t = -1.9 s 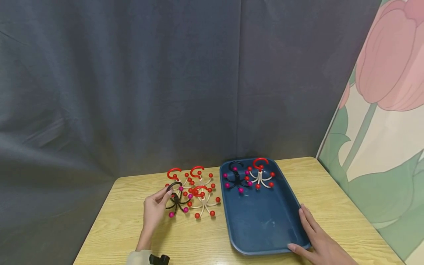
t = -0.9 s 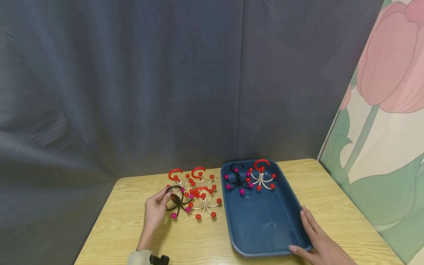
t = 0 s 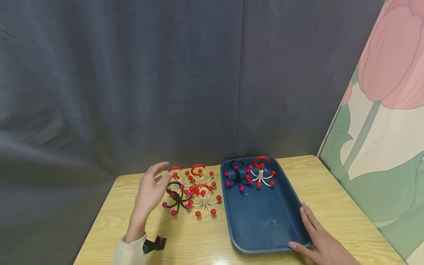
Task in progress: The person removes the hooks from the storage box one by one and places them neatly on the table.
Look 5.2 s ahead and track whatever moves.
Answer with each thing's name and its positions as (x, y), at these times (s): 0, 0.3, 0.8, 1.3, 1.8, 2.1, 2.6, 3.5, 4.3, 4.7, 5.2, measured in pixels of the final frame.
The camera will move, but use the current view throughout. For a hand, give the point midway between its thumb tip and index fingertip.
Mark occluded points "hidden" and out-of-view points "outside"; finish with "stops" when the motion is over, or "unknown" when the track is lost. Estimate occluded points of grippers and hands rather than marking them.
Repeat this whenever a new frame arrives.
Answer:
black hook with magenta balls: (238, 176) (238, 176) (238, 176) (238, 176) (238, 176) (238, 176) (238, 177) (238, 177) (237, 170) (235, 165) (232, 166)
left hand: (176, 168) (196, 160) (223, 152) (234, 152) (238, 157) (239, 161) (240, 164) (242, 166) (241, 157) (239, 152) (235, 152)

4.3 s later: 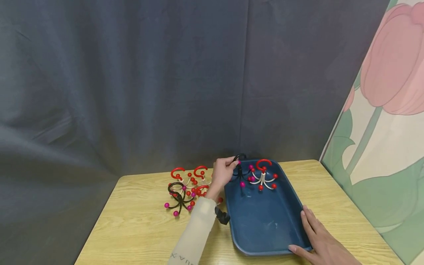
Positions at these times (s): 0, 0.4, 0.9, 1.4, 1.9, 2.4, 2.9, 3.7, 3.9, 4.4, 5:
black hook with magenta balls: (240, 172) (238, 167) (235, 168) (226, 180) (213, 198) (208, 210) (209, 222) (211, 225) stops
left hand: (243, 159) (241, 154) (238, 154) (228, 167) (213, 185) (209, 199) (211, 210) (211, 215) (211, 214) (212, 210) (241, 172)

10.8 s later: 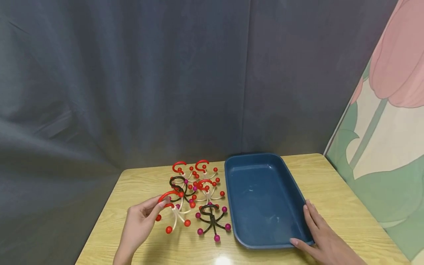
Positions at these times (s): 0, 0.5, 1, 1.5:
left hand: (172, 199) (177, 206) stops

